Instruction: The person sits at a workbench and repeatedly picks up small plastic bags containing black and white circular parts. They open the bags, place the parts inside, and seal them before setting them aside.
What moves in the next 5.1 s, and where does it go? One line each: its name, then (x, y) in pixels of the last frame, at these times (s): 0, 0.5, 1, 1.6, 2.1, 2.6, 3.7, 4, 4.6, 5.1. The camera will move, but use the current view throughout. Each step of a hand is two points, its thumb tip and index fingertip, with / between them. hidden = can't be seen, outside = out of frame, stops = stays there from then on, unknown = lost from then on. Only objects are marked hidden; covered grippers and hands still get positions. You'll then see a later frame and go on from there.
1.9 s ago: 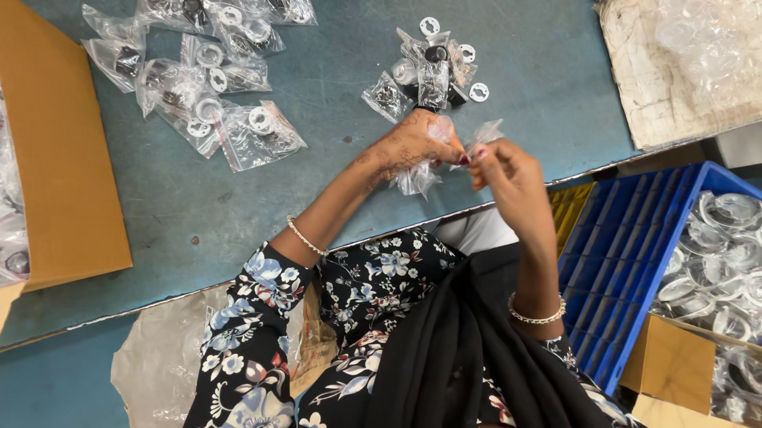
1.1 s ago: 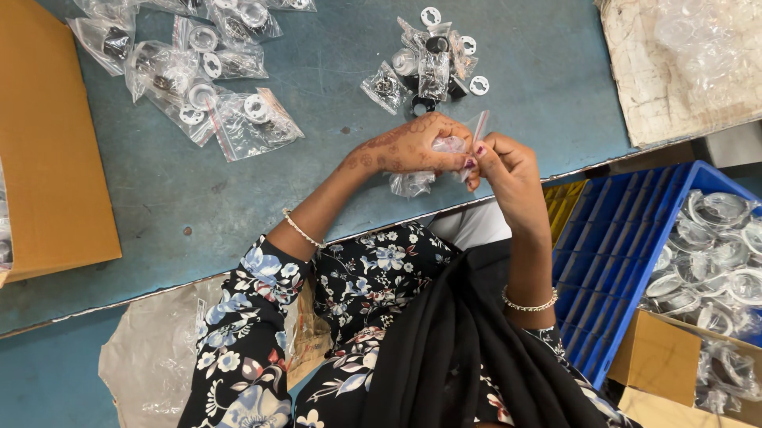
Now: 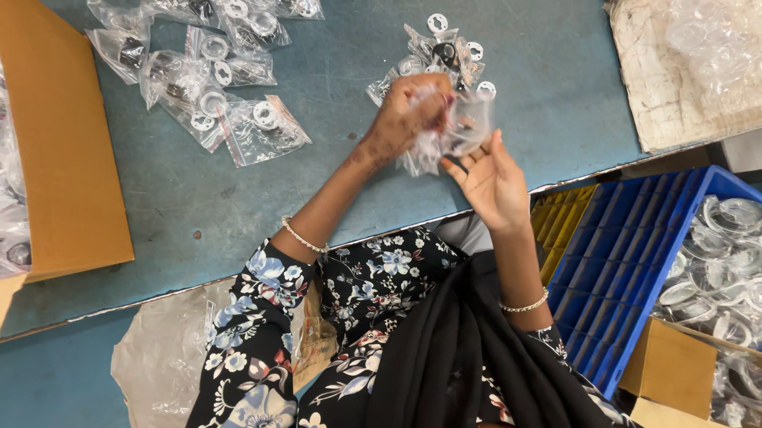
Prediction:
small zip bag of circular parts: (467, 124) (445, 35) outside hidden hidden hidden hidden hidden hidden hidden
small zip bag of circular parts: (254, 29) (254, 29) (254, 29) (254, 29) (287, 13) (464, 104) (468, 139) (477, 147) (473, 146) (469, 149)
bunch of crumpled empty plastic bags: (421, 140) (381, 93) (382, 95) (307, 9) (234, 22) (377, 104) (425, 150) (430, 164) (429, 165) (425, 144)
left hand: (446, 100)/(448, 111) (396, 56)/(396, 51) (397, 62)/(388, 52) outside (223, 0)/outside (420, 73)/(425, 72) (468, 137)/(471, 135) (471, 154)/(468, 152) (469, 153)/(460, 149) (457, 134)/(445, 128)
right hand: (500, 136)/(468, 126) (489, 13)/(474, 19) outside outside (322, 55)/(321, 46) (498, 84)/(486, 89) (487, 141)/(477, 144) (483, 140)/(475, 157) (485, 146)/(476, 163) (486, 144)/(484, 166)

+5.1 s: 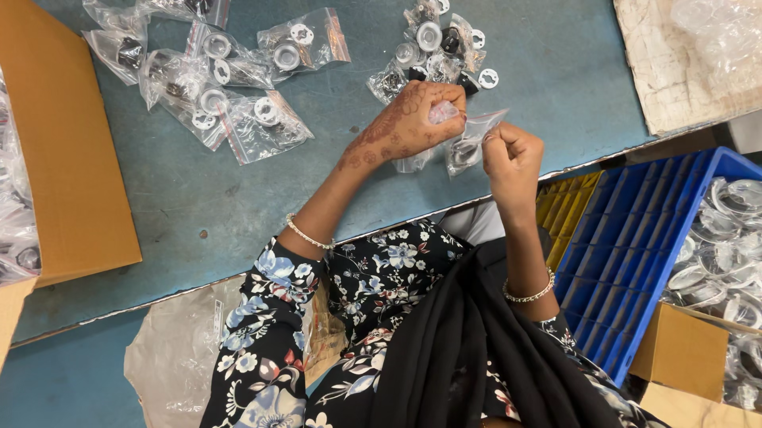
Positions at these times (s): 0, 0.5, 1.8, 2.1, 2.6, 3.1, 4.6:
small zip bag of circular parts: (472, 141) (460, 138) (470, 14) (472, 2) hidden hidden hidden
small zip bag of circular parts: (302, 45) (302, 45) (302, 45) (302, 45) (302, 45) (384, 5) (478, 135)
bunch of crumpled empty plastic bags: (426, 138) (425, 104) (391, 94) (390, 95) (258, 19) (296, 40) (437, 166)
left hand: (459, 127)/(446, 121) (442, 117)/(433, 108) (409, 49)/(409, 50) (412, 51)/(411, 53) outside (290, 5)/outside (484, 154)/(481, 151)
right hand: (490, 135)/(489, 159) (490, 153)/(492, 167) outside outside (316, 30)/outside (412, 15)/outside (489, 154)/(480, 157)

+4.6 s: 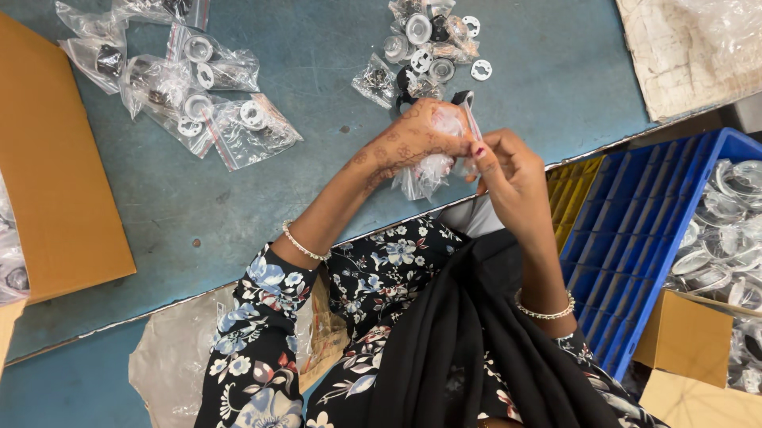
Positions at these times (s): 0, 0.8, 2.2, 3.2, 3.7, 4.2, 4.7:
left hand: (476, 148)/(473, 145) (471, 145)/(471, 141) (467, 134)/(472, 135) (472, 136)/(480, 135) stops
right hand: (480, 148)/(473, 152) (488, 137)/(488, 129) (491, 132)/(486, 130) (497, 132)/(493, 129) (496, 132)/(492, 130) (495, 134)/(491, 131) (486, 136)/(484, 130)

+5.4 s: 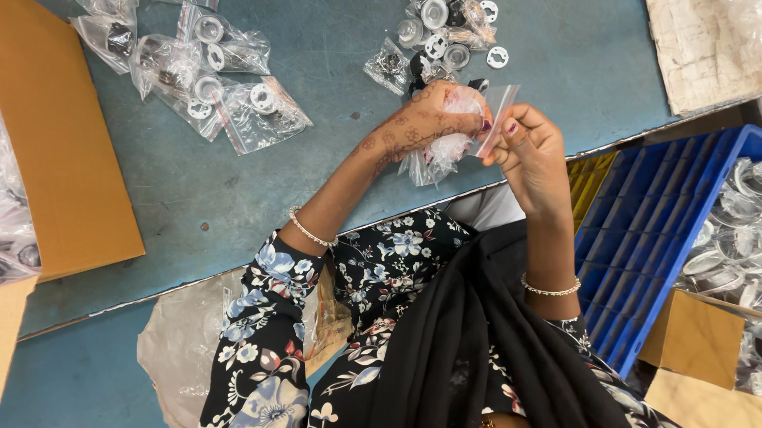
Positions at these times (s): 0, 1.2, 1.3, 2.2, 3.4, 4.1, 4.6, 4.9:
small zip bag of circular parts: (493, 122) (493, 140) (493, 140) (491, 141) (470, 141) (450, 87) (434, 48) outside
bunch of crumpled empty plastic bags: (443, 145) (441, 154) (442, 154) (441, 155) (429, 154) (404, 98) (383, 74) (352, 40)
left hand: (482, 126)/(485, 127) (493, 134)/(488, 139) (493, 136)/(487, 140) (483, 141)/(487, 140) (469, 144)/(460, 138) (428, 74)/(425, 66) (383, 17)/(394, 4) (364, 3)/(357, 5)
right hand: (513, 121)/(500, 122) (522, 121)/(498, 132) (522, 121)/(496, 132) (517, 122)/(504, 141) (485, 129)/(478, 141) (499, 100)/(468, 78) (487, 82)/(467, 77) outside

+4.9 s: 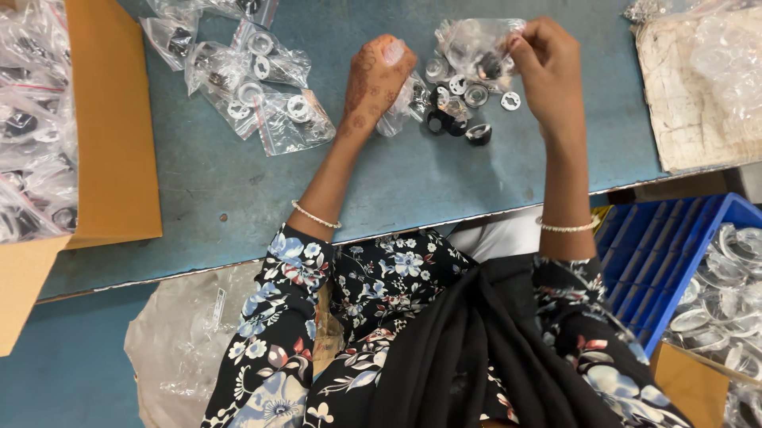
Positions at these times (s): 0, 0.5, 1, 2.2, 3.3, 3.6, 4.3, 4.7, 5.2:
small zip bag of circular parts: (479, 48) (466, 16) (405, 23) hidden hidden hidden hidden hidden hidden
small zip bag of circular parts: (295, 122) (295, 122) (295, 122) (365, 167) (489, 218) (501, 219) (510, 221) (495, 207) (479, 222)
bunch of crumpled empty plastic bags: (398, 83) (401, 95) (387, 70) (336, 255) (485, 276) (487, 275) (471, 247) (474, 251) (456, 230)
left hand: (414, 55)/(407, 55) (423, 70)/(410, 52) (399, 27)/(399, 16) (335, 213)/(342, 207) (515, 256)/(507, 253) (509, 251)/(506, 255) (494, 237)/(483, 234) (494, 244)/(480, 238) (474, 222)/(455, 218)
right hand: (514, 34)/(512, 43) outside (425, 132)/(420, 104) (414, 185)/(416, 184) (519, 237)/(515, 243) (527, 236)/(521, 248) (510, 236)/(501, 244) (506, 237)/(496, 249) (499, 248)/(510, 262)

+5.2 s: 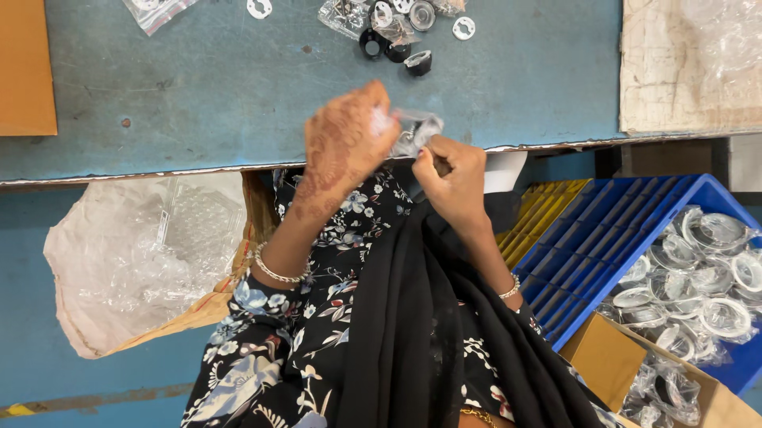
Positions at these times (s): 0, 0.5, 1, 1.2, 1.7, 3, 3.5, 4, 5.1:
small zip bag of circular parts: (414, 132) (461, 99) (479, 32) (483, 32) outside hidden hidden hidden hidden
bunch of crumpled empty plastic bags: (381, 124) (413, 109) (386, 98) (327, 107) (253, 140) (383, 139) (410, 172) (322, 199) (332, 173)
large open sack with white lining: (155, 260) (155, 260) (155, 260) (155, 260) (155, 260) (155, 260) (155, 260) (155, 260) (218, 259)
left hand: (399, 115)/(381, 109) (445, 71)/(425, 71) (411, 58)/(403, 62) (341, 64)/(335, 68) (252, 95)/(247, 102) (374, 95)/(391, 97) (382, 153)/(434, 144) (310, 170)/(338, 155) (129, 351)/(124, 344)
right hand: (426, 151)/(435, 168) (485, 120)/(458, 102) (533, 41)/(513, 40) (544, 7)/(519, 32) outside (367, 159)/(389, 120) (396, 145)/(406, 152) (305, 215)/(303, 201) (303, 168)/(299, 162)

